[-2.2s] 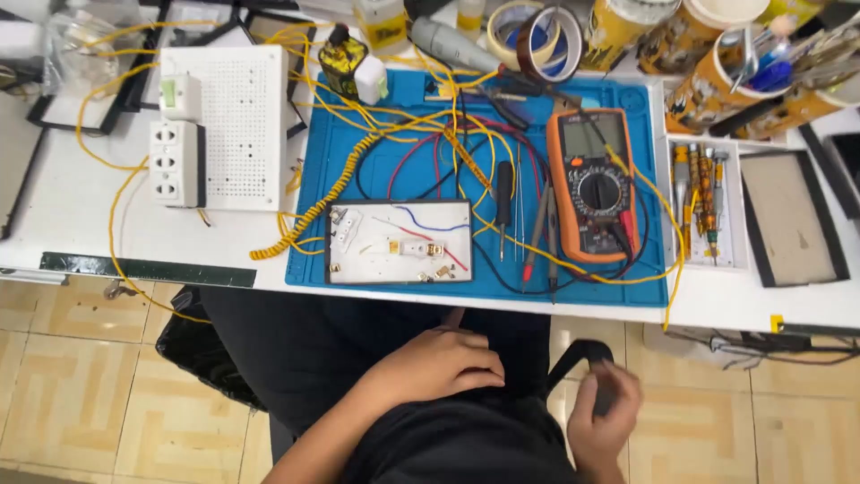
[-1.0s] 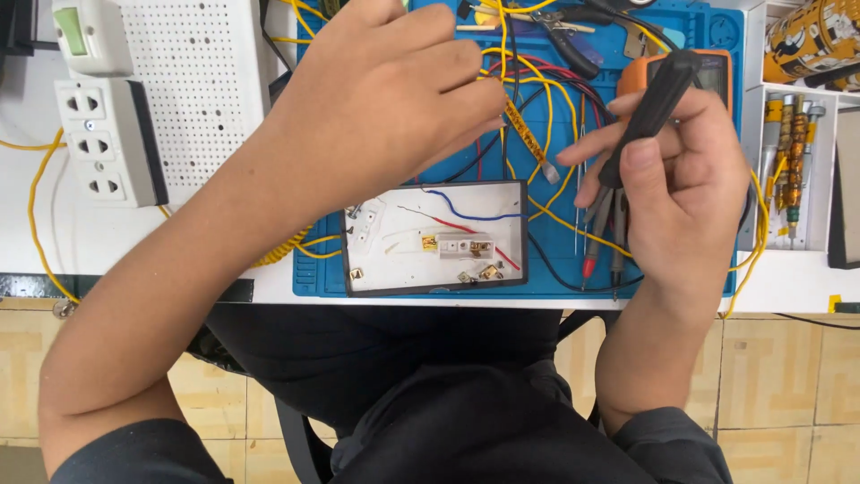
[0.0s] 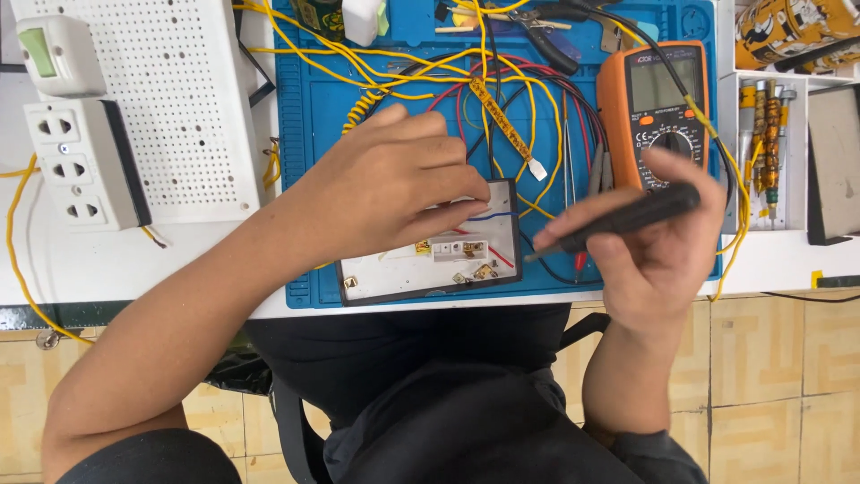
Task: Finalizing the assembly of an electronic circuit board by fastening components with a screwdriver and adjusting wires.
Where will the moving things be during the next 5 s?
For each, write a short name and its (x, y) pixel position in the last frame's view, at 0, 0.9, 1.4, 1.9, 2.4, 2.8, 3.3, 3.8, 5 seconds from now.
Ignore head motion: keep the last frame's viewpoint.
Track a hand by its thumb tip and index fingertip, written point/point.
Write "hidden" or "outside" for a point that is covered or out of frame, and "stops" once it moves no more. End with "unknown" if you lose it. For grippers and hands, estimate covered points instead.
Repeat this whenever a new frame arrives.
black-handled screwdriver: (615, 222) (624, 267) (538, 263) (520, 245) (508, 249) (509, 249) (508, 249) (477, 252) (604, 252)
white fuse holder base with brass contact: (460, 249) (454, 247) (463, 249) (474, 231) (469, 232) (472, 231) (475, 230) hidden (452, 234)
left hand: (485, 203)/(477, 194) (453, 285)/(475, 228) (453, 265)/(446, 238) (454, 241)/(453, 221) (450, 245)/(463, 214) (451, 246)/(463, 215) (455, 251)/(455, 218) (453, 255)/(460, 219) (451, 249)/(449, 222)
right hand: (598, 231)/(644, 168) (634, 277)/(595, 220) (534, 274)/(608, 267) (511, 254)/(575, 250) (500, 262)/(565, 263) (502, 259)/(564, 260) (501, 256)/(562, 261) (498, 264)/(499, 263) (585, 267)/(703, 194)

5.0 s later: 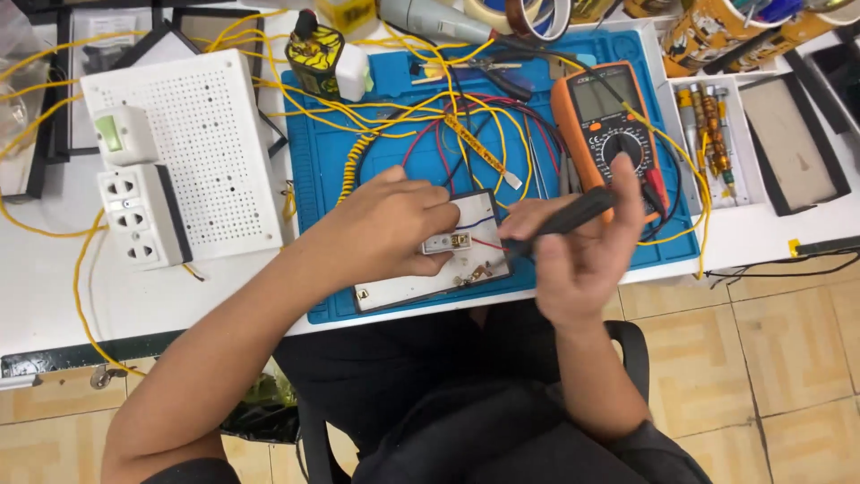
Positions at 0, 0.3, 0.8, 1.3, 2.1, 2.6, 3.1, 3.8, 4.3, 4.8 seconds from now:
black-handled screwdriver: (560, 223) (544, 272) (506, 262) (514, 258) (490, 263) (496, 263) (576, 268) (479, 242) (472, 244) (467, 245)
short red wire: (484, 243) (484, 243) (471, 242) (471, 243) (468, 246) (465, 248) (470, 242) stops
left hand: (447, 255)/(441, 231) (444, 254)/(441, 234) (442, 262)/(440, 231) (447, 257)/(449, 229) (440, 248)/(456, 230) (438, 247)/(453, 232) (448, 248)/(446, 239) (444, 236)/(442, 240) stops
right hand: (549, 239)/(621, 164) (512, 270)/(501, 255) (494, 266)/(481, 254) (486, 256)/(476, 247) (466, 249)/(461, 245) (462, 247)/(457, 244) (579, 284)/(564, 236) (485, 263)/(512, 244) (472, 267)/(497, 250) (469, 265)/(494, 250)

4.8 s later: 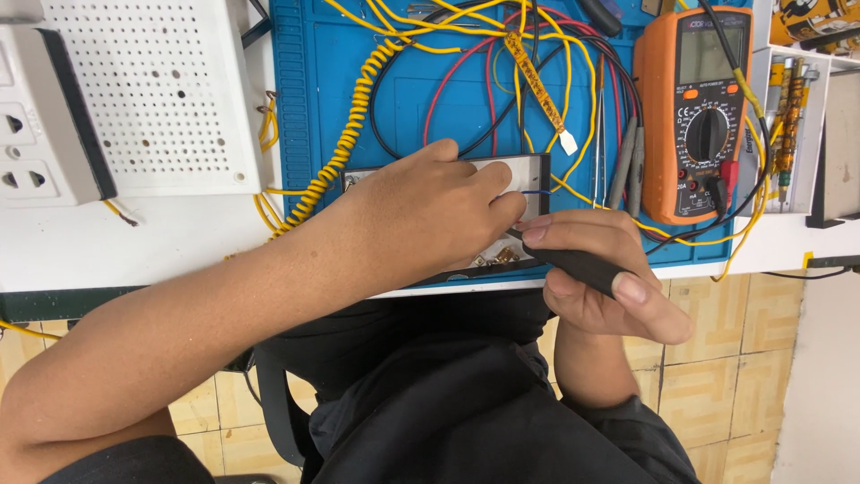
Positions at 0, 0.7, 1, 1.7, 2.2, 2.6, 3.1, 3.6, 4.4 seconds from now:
black-handled screwdriver: (567, 262) (553, 262) (559, 260) (608, 200) (613, 199) (609, 203) (618, 199) (605, 193) (604, 189)
white fuse holder base with brass contact: hidden hidden hidden (502, 184) (504, 186) (513, 201) (514, 195) (502, 189) (502, 189)
left hand: (490, 207)/(482, 215) (480, 234)/(489, 212) (487, 234)/(486, 209) (497, 203)/(506, 172) (498, 202)/(522, 166) (519, 223)/(528, 184) (510, 218)/(527, 174) (358, 249)/(363, 234) (409, 137)/(444, 141)
right hand: (555, 283)/(626, 289) (553, 305)/(591, 288) (546, 277)/(619, 283) (601, 209)/(661, 196) (603, 210)/(656, 185) (596, 210)/(647, 183) (608, 217)/(677, 193) (559, 212)/(667, 168) (575, 202)/(649, 158)

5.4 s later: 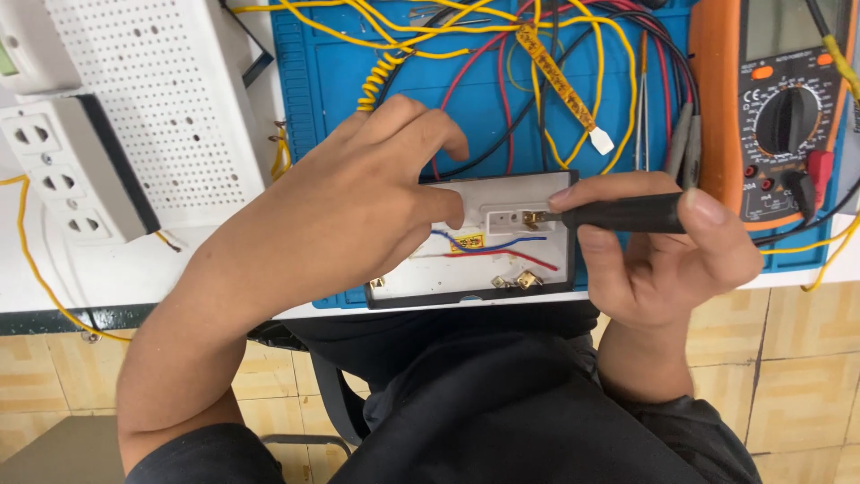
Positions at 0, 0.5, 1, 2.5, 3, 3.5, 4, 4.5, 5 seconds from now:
black-handled screwdriver: (615, 214) (609, 250) (612, 250) (599, 263) (601, 258) (599, 267) (600, 282) (606, 268) (587, 261)
left hand: (431, 217)/(447, 219) (509, 251)/(502, 212) (502, 239)/(497, 222) (494, 244)/(492, 229) (493, 243)/(492, 226) (496, 246)/(489, 229) (491, 244)/(492, 229) (497, 246)/(497, 227) (496, 241)/(500, 224)
right hand: (592, 224)/(684, 211) (618, 244)/(666, 271) (642, 253)/(692, 266) (647, 304)/(691, 262) (626, 268)/(698, 264) (643, 315)/(692, 259) (628, 305)/(669, 288) (594, 279)/(685, 273) (574, 282)/(637, 278)

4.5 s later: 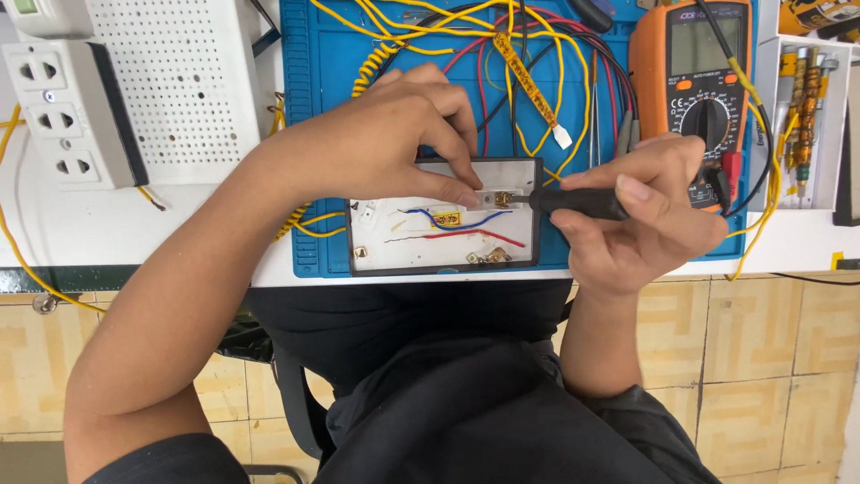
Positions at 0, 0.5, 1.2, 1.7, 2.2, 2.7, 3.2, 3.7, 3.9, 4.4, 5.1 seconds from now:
black-handled screwdriver: (571, 202) (555, 201) (580, 205) (573, 200) (573, 199) (573, 203) (577, 231) (705, 227) (744, 211) (682, 226) (670, 222)
flat white plastic fuse cover: (365, 215) (365, 215) (365, 215) (365, 215) (365, 215) (365, 215) (365, 215) (365, 215) (381, 205) (408, 187) (419, 195)
left hand: (475, 209)/(475, 196) (475, 206)/(478, 194) (482, 205)/(476, 194) (481, 208)/(471, 197) (480, 211)/(469, 200) (480, 211)/(472, 203) (479, 210)/(470, 201) (422, 205)/(414, 175) (363, 232)/(384, 186) (417, 213)/(439, 182) (336, 198)/(364, 188)
right hand: (561, 216)/(632, 197) (544, 223)/(595, 208) (578, 209)/(585, 202) (589, 216)/(630, 200) (568, 203)/(630, 196) (588, 217)/(632, 204) (561, 233)/(613, 195) (772, 243)/(688, 215) (741, 179)/(706, 199) (656, 206)/(654, 219) (630, 201)/(641, 213)

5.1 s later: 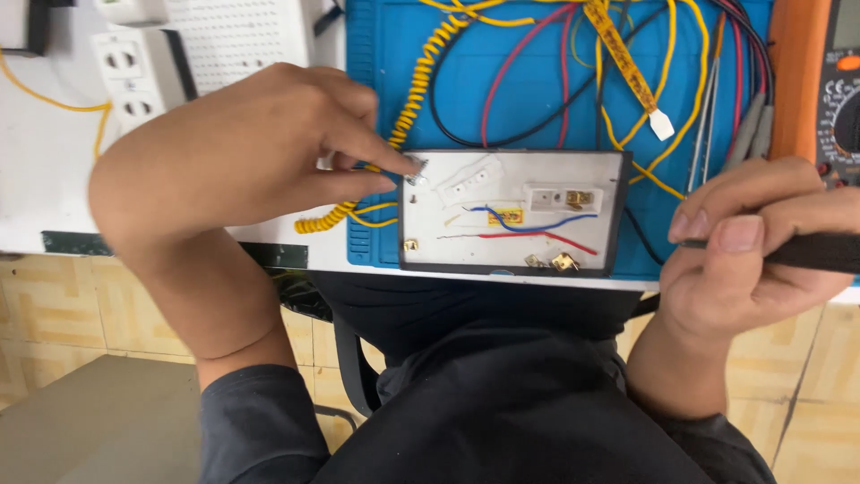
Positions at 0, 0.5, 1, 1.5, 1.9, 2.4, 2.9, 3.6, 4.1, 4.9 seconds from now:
black-handled screwdriver: (793, 250) (664, 298) (645, 286) (591, 306) (587, 307) (593, 312) (672, 309) (827, 159) (811, 158) (787, 155)
short blue wire: (527, 230) (527, 230) (527, 230) (551, 243) (556, 251) (532, 240) (518, 237) stops
short red wire: (524, 234) (524, 234) (524, 234) (548, 248) (551, 255) (519, 245) (521, 240) (517, 245) stops
brass contact clip: (563, 262) (563, 262) (553, 245) (544, 239) (538, 235) (530, 230) stops
left hand: (380, 189)/(412, 177) (401, 199)/(432, 175) (407, 209)/(410, 180) (536, 237)/(497, 253) (543, 262)/(510, 265) (497, 247)/(482, 237) (406, 228)/(414, 216) (465, 79)/(474, 90) (433, 98)/(451, 91) (517, 114)/(517, 113)
right hand: (738, 219)/(750, 231) (596, 276)/(649, 288) (570, 248)/(619, 267) (602, 245)/(598, 271) (611, 244)/(599, 271) (612, 252)/(576, 269) (611, 277)/(659, 294) (676, 127)/(763, 197) (687, 120)/(728, 178) (643, 144)/(733, 187)

